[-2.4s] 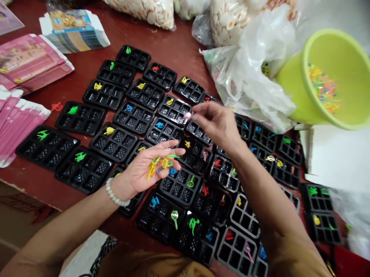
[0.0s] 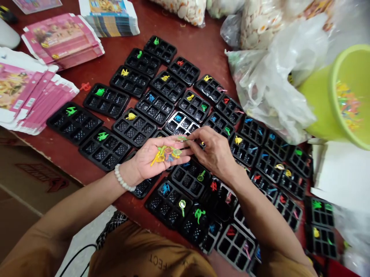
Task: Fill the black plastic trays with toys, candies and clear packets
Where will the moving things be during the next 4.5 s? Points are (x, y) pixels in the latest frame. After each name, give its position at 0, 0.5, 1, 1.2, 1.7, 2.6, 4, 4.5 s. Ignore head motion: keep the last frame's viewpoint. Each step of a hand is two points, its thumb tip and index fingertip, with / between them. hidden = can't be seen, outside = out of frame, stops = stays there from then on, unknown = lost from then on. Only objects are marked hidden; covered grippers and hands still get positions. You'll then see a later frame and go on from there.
bunch of small colorful plastic toys: (165, 155) (149, 151) (157, 161) (153, 164) (132, 161) (102, 164) (70, 175) (101, 170)
green toy racket: (182, 139) (192, 129) stops
left hand: (176, 144)/(188, 136) (158, 137)/(170, 130) (164, 148)/(180, 139) (160, 150)/(175, 144) (135, 148)/(152, 138) (111, 153)/(122, 135) (75, 156)/(97, 142) (105, 154)/(126, 142)
right hand: (191, 139)/(188, 140) (199, 128)/(196, 128) (168, 154)/(165, 151) (181, 143)/(177, 142) (172, 154)/(168, 147) (155, 171)/(150, 168) (115, 143)/(113, 146) (110, 165)/(103, 160)

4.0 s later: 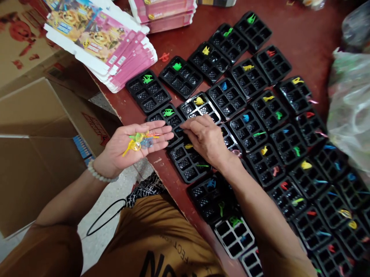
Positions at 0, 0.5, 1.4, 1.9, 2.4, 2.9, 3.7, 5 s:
bunch of small colorful plastic toys: (139, 142) (165, 148) (177, 138) (187, 130) (190, 133) (197, 129) (203, 119) (210, 113)
blue toy racket: hidden hidden hidden hidden (205, 131) (231, 110) (263, 84) (263, 84)
left hand: (150, 127)/(164, 119) (175, 135)/(193, 129) (190, 127)/(208, 122) (201, 123)/(214, 115) (204, 123)/(218, 117) (212, 118)/(224, 113) (217, 104)/(235, 101) (219, 112)/(245, 95)
right hand: (186, 127)/(180, 128) (186, 148)/(177, 141) (200, 139)/(190, 131) (249, 101)/(244, 98) (217, 129)/(207, 121) (228, 126)/(220, 124) (225, 120)/(217, 111) (217, 110)/(213, 110)

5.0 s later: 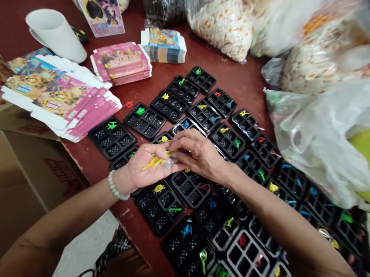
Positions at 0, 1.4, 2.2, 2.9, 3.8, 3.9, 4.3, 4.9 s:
bunch of small colorful plastic toys: (158, 162) (146, 158) (141, 147) (132, 154) (126, 165) (125, 165) (125, 163) (105, 196)
light green toy racket: hidden (139, 144) (205, 80) stops
yellow-green toy racket: hidden hidden (148, 144) (173, 114) (174, 107) stops
yellow toy racket: hidden hidden hidden hidden (124, 168) (122, 168) (130, 154) (148, 122)
yellow toy racket: hidden hidden hidden hidden hidden hidden (122, 159) (94, 194)
left hand: (167, 159)/(186, 142) (148, 130)/(163, 134) (140, 123)/(163, 123) (136, 139)/(157, 134) (133, 146)/(132, 155) (133, 144)/(134, 153) (132, 142)/(145, 144) (114, 163)/(121, 166)
right hand: (170, 154)/(167, 152) (140, 149)/(142, 148) (163, 123)/(157, 119) (174, 114)/(170, 113) (137, 170)/(130, 165) (135, 172)/(125, 165) (141, 156)/(136, 152) (113, 187)/(99, 178)

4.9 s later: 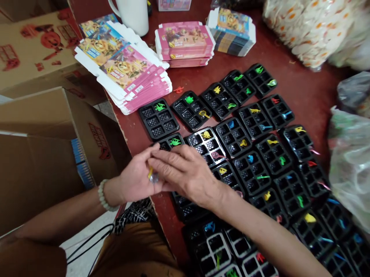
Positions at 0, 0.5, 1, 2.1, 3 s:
bunch of small colorful plastic toys: (152, 175) (141, 172) hidden hidden hidden
yellow toy racket: (151, 172) (158, 136) (157, 135) hidden hidden
left hand: (160, 146)/(174, 153) (151, 147)/(170, 161) unknown
right hand: (164, 170)/(153, 158) (165, 134)/(160, 134) (167, 154)/(145, 151) outside outside

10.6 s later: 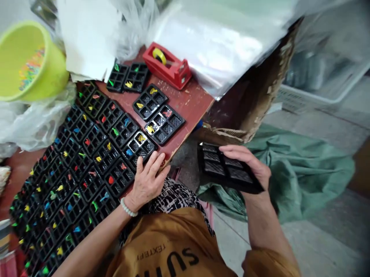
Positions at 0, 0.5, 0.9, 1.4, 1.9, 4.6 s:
empty black plastic tray: (228, 168) (194, 116) (199, 109) (199, 105) (193, 105) (191, 100)
left hand: (163, 175)/(170, 168) (159, 114)/(157, 98) (150, 113)/(149, 99) (184, 126)/(190, 107) (175, 120)/(183, 104) (175, 114)/(180, 107)
right hand: (228, 161)/(223, 154) (213, 117)/(200, 110) (209, 109)/(205, 101) (199, 109)/(203, 110) (214, 105)/(216, 95) outside

